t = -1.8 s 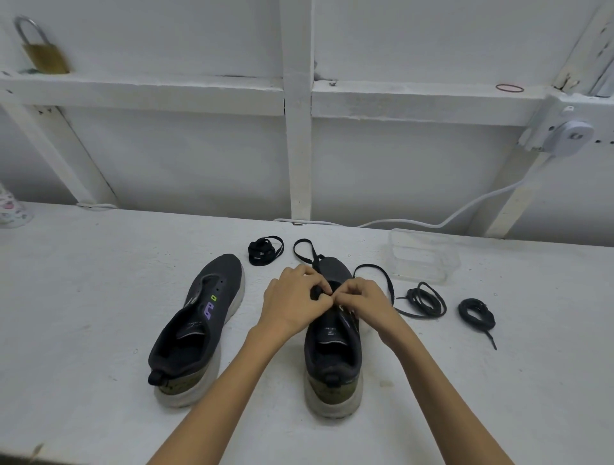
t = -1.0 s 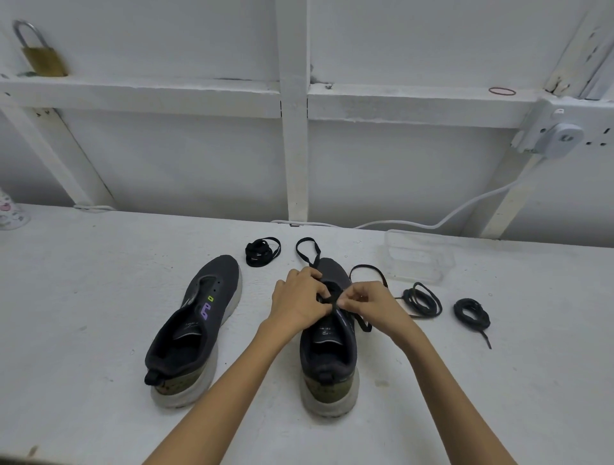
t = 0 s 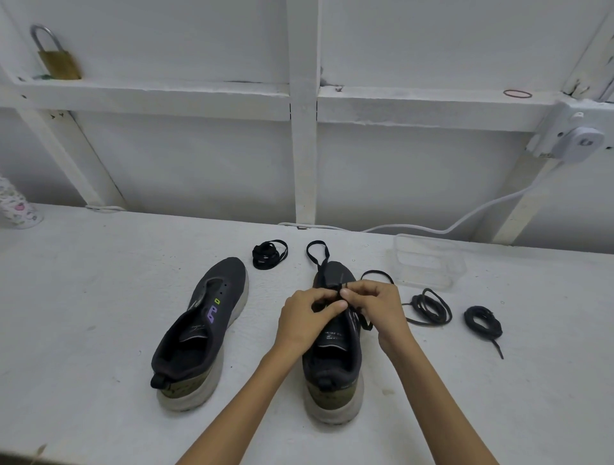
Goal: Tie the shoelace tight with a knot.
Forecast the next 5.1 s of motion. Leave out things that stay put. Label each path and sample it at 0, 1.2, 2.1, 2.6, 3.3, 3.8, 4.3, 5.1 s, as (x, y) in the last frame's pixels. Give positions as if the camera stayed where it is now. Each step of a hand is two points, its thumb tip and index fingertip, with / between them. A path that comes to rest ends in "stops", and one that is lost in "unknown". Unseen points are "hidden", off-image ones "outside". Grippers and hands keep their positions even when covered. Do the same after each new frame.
flat black shoelace: (341, 290) (336, 273) (345, 286) (346, 246) (350, 282) (350, 230) (347, 268) (344, 268)
left hand: (345, 301)/(342, 292) (356, 301)/(354, 288) (346, 287)/(353, 292) (353, 298)/(353, 295) (354, 290)/(355, 290) (356, 302)/(353, 294) (352, 262)/(350, 269) (358, 305)/(352, 284)
right hand: (341, 292)/(340, 290) (336, 245)/(334, 247) (333, 278)/(343, 292) (350, 208)/(357, 209) (336, 276)/(349, 291) (356, 189)/(361, 186) (348, 258)/(347, 277) (337, 267)/(345, 281)

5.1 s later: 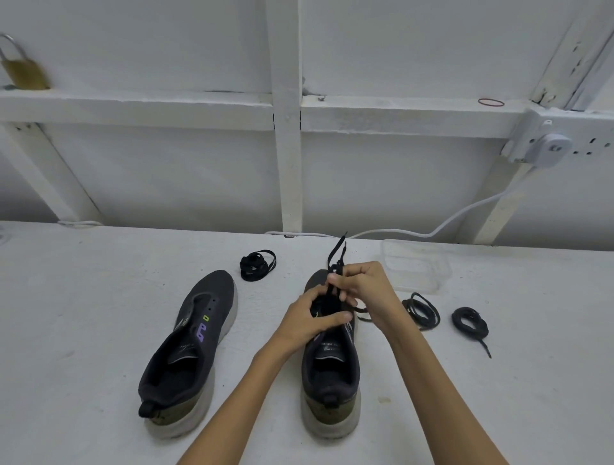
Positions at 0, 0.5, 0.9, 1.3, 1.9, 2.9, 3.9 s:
flat black shoelace: (335, 278) (330, 278) (344, 280) (330, 307) (343, 300) (331, 307) (335, 316)
left hand: (351, 314)/(343, 293) (351, 311)/(336, 294) (330, 294)/(332, 286) (232, 302)/(230, 284) (345, 296)/(352, 293) (302, 301)/(309, 303) (340, 326)/(340, 321)
right hand: (328, 277)/(337, 291) (325, 263)/(324, 272) (356, 288)/(353, 265) (412, 337)/(393, 309) (347, 264)/(338, 254) (368, 312)/(355, 294) (345, 319)/(345, 326)

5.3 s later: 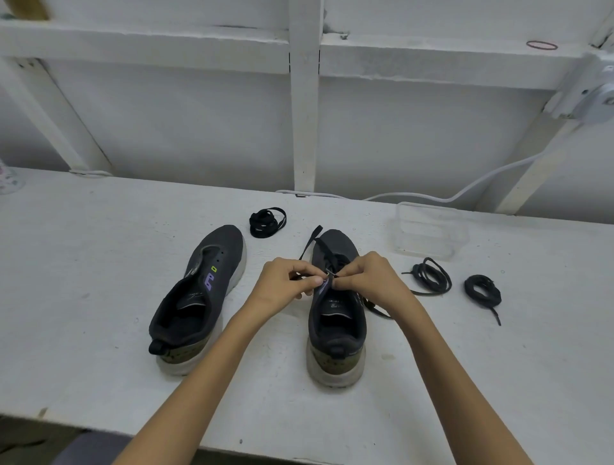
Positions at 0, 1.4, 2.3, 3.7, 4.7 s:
flat black shoelace: (328, 268) (335, 266) (338, 264) (343, 256) (340, 245)
left hand: (320, 280)/(326, 276) (332, 276)/(331, 274) (350, 280)/(350, 256) (351, 270)/(352, 265) (349, 225)/(353, 229)
right hand: (331, 284)/(331, 288) (346, 266)/(343, 268) (335, 264)/(335, 261) (338, 247)/(348, 253) (342, 260)/(350, 264)

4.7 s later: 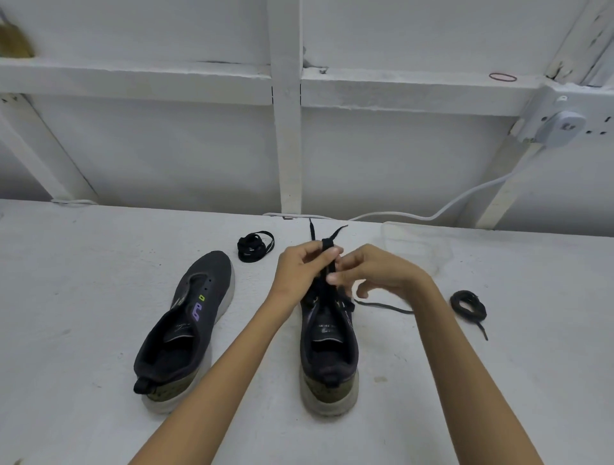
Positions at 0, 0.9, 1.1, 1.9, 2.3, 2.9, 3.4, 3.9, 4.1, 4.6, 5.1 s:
flat black shoelace: (327, 268) (327, 261) (331, 258) (325, 290) (328, 292) (325, 290) (330, 293) (328, 296) stops
left hand: (336, 249)/(340, 252) (351, 308)/(341, 283) (345, 298)/(331, 279) (223, 269)/(224, 248) (300, 257)/(303, 240) (313, 264)/(325, 265) (309, 274)/(314, 280) (336, 312)/(335, 308) (336, 313)/(336, 308) (339, 311)/(340, 310) (341, 319)/(338, 314)
right hand: (330, 284)/(338, 288) (324, 236)/(324, 241) (331, 233)/(330, 237) (404, 270)/(391, 260) (365, 258)/(356, 252) (349, 246)/(342, 237) (367, 296)/(353, 290) (350, 317)/(346, 314) (352, 317)/(347, 316) (344, 304)/(346, 312) (335, 322)/(338, 316)

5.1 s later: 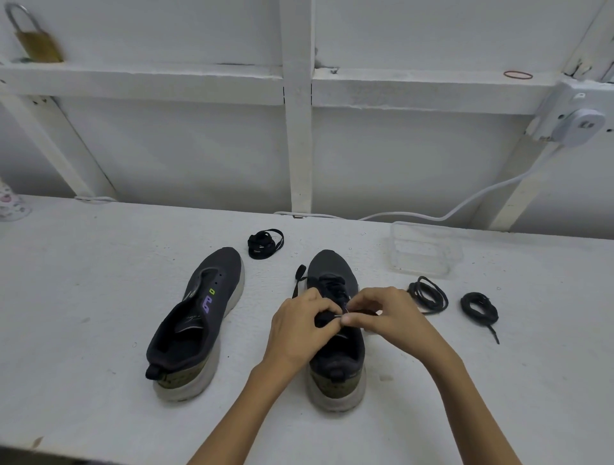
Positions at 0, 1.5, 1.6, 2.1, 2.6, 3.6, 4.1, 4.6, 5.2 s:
flat black shoelace: (332, 292) (327, 292) (327, 292) (328, 292) (326, 294) (329, 292) (327, 292) (330, 292) (334, 241)
left hand: (347, 315)/(344, 311) (309, 309)/(315, 310) (309, 309)/(316, 310) (316, 307)/(321, 307) (320, 314)/(319, 312) (329, 298)/(330, 302) (336, 297)/(337, 303) (352, 307)/(347, 305) (345, 311)/(344, 304)
right hand: (340, 318)/(344, 312) (327, 306)/(324, 311) (327, 308)/(324, 310) (323, 313)/(323, 307) (323, 317)/(320, 310) (337, 299)/(332, 286) (331, 297)/(327, 287) (331, 294)/(331, 288) (344, 155)/(345, 152)

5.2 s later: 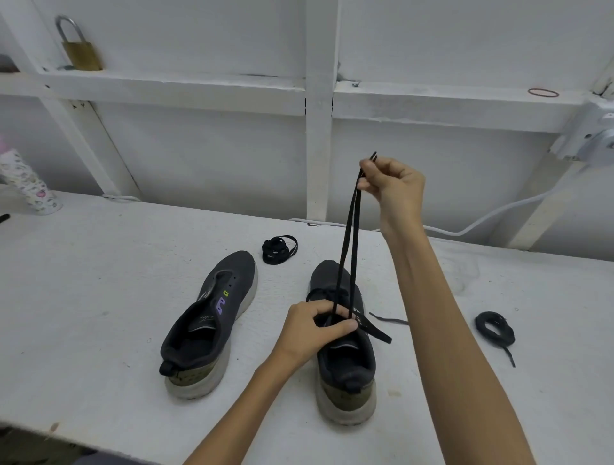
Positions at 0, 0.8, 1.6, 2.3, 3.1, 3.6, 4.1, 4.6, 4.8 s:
flat black shoelace: (348, 251) (343, 305) (338, 260) (340, 280) (347, 270) (338, 299) stops
left hand: (355, 322)/(354, 314) (351, 318)/(348, 320) (348, 298)/(339, 310) (358, 320)/(346, 289) (342, 297)/(333, 297) (269, 327)/(314, 298) (291, 304)/(291, 316) (331, 290)/(326, 293) (325, 290)/(322, 295)
right hand: (362, 166)/(363, 164) (334, 293)/(338, 301) (343, 229)/(343, 231) (337, 279)/(334, 286) (343, 255)/(337, 252) (386, 315)/(391, 296) (343, 290)/(345, 296) (342, 292)/(344, 296) (350, 294)/(350, 299)

